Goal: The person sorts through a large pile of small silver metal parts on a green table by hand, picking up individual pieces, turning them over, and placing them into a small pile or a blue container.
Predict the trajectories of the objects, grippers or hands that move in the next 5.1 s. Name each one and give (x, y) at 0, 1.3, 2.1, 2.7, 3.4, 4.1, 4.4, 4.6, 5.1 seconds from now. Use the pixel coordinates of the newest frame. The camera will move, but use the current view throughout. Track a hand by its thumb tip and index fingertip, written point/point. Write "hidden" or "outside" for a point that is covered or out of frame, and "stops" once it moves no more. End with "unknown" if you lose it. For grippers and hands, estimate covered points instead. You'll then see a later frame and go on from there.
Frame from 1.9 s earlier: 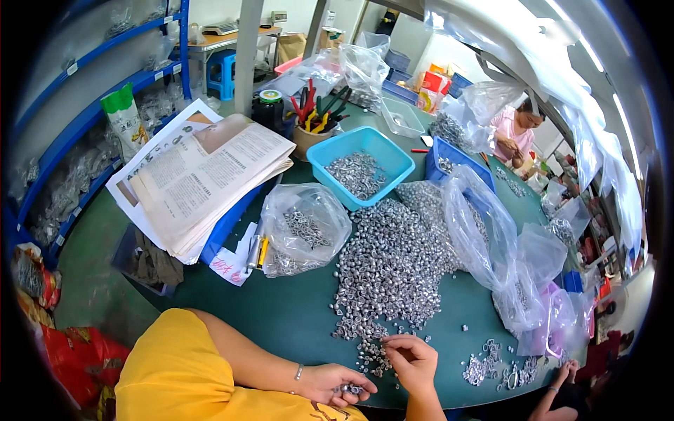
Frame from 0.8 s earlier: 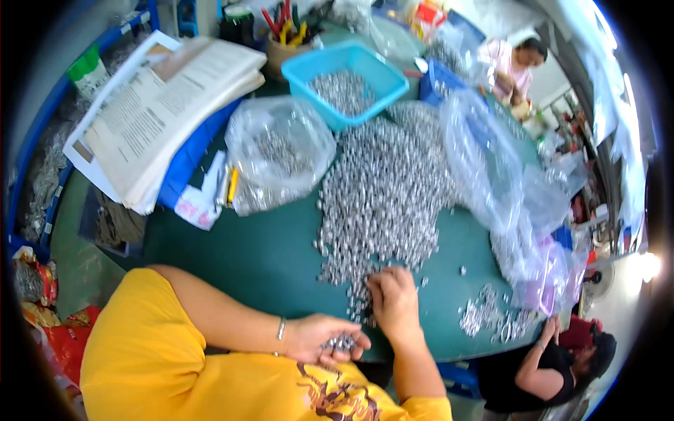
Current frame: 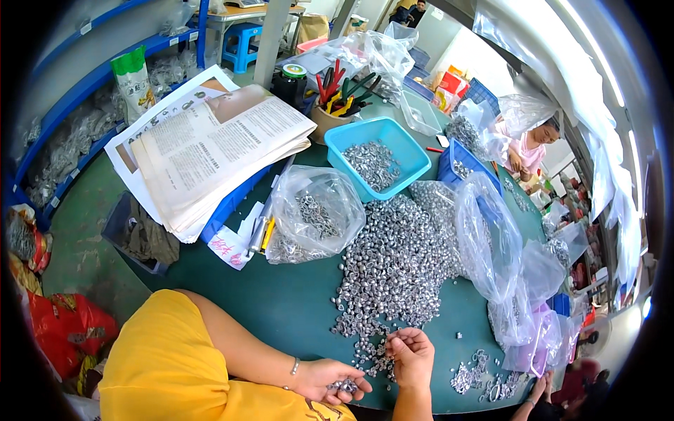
right hand: (396, 339)/(398, 332) (378, 344)/(369, 334) (399, 344)/(395, 336) (385, 348)/(383, 342) (378, 370)/(379, 367) (399, 343)/(398, 339) (388, 345)/(388, 340) (390, 347)/(390, 341) (407, 362)/(413, 357)

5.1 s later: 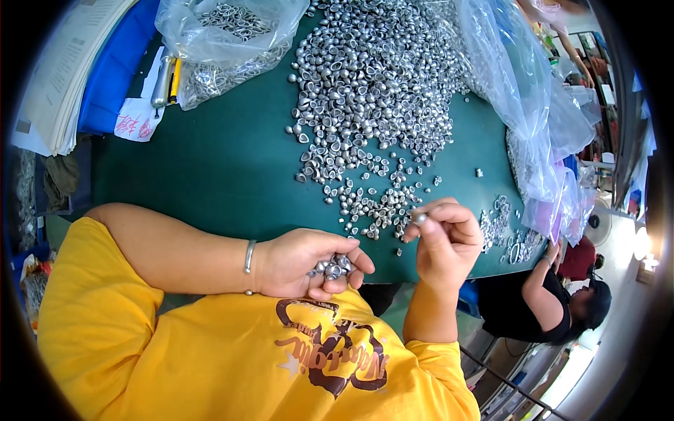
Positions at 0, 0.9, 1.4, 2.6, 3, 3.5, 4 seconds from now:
right hand: (422, 221)/(430, 213) (400, 204)/(402, 198) (394, 209)/(394, 203) (417, 218)/(433, 188) (433, 210)/(425, 194) (386, 177)/(385, 165) (383, 171)/(382, 162)

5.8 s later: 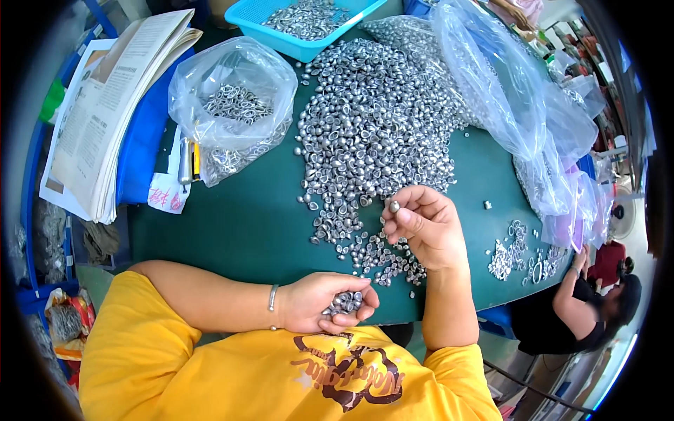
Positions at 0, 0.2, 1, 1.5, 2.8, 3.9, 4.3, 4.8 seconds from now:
small silver metal cap: hidden hidden hidden hidden hidden hidden (373, 227) (393, 218)
right hand: (399, 211)/(394, 199) (397, 214)/(398, 197) (371, 204)/(372, 196) (391, 211)/(382, 203) (366, 223)/(362, 214) (374, 244)/(369, 237) (376, 233)/(373, 221) (402, 217)/(389, 206)

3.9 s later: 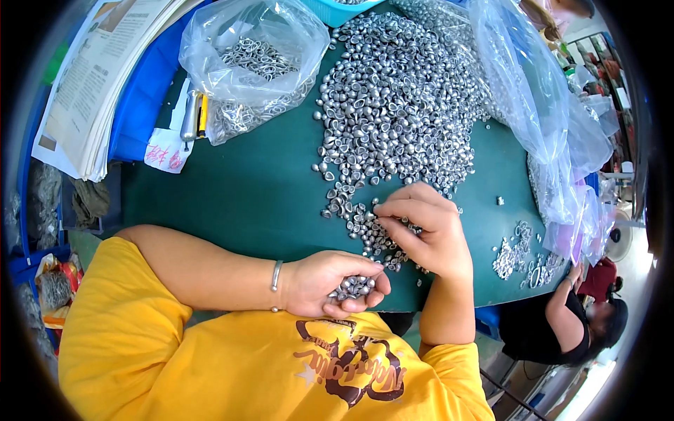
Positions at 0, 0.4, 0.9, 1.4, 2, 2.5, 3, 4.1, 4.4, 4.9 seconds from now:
small silver metal cap: hidden (388, 206) (411, 199) (375, 292) hidden hidden hidden hidden hidden hidden
small silver metal cap: hidden hidden hidden hidden (411, 196) (412, 223) hidden hidden hidden hidden
right hand: (388, 224)/(383, 216) (391, 213)/(389, 200) (421, 198)/(409, 185) (406, 254)/(401, 253) (414, 194)/(409, 186) (416, 226)/(410, 223) (389, 186)/(386, 180) (409, 186)/(407, 178) (393, 201)/(392, 191) (396, 202)/(411, 160)

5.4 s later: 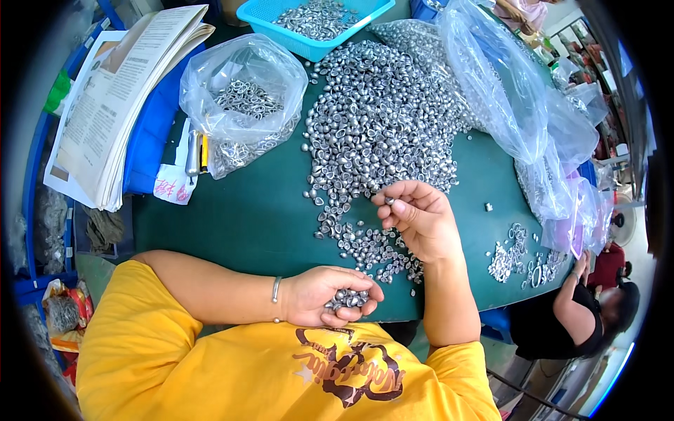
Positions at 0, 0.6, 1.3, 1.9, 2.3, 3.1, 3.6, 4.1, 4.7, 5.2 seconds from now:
right hand: (397, 203)/(389, 189) (353, 208)/(353, 200) (386, 214)/(376, 204) (359, 199)/(357, 199) (333, 203)/(336, 198) (348, 177)/(338, 179) (330, 170)/(325, 166) (355, 151)/(348, 164) (335, 184)/(332, 178) (342, 181)/(343, 182)

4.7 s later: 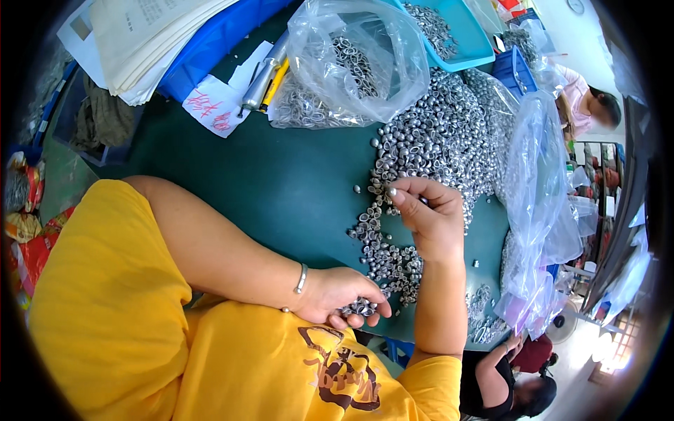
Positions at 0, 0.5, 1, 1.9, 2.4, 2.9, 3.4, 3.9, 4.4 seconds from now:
handful of small silver metal parts: (359, 308) (359, 308) (358, 307) (339, 275) (491, 204) (538, 139) (527, 136) hidden hidden
right hand: (392, 194)/(390, 186) (394, 191)/(392, 193) (391, 179)/(393, 174) (375, 289)/(382, 281) (485, 260)/(487, 259) (502, 259)/(502, 253) (498, 254)/(496, 250) (513, 252)/(512, 245) (451, 260)/(451, 254)

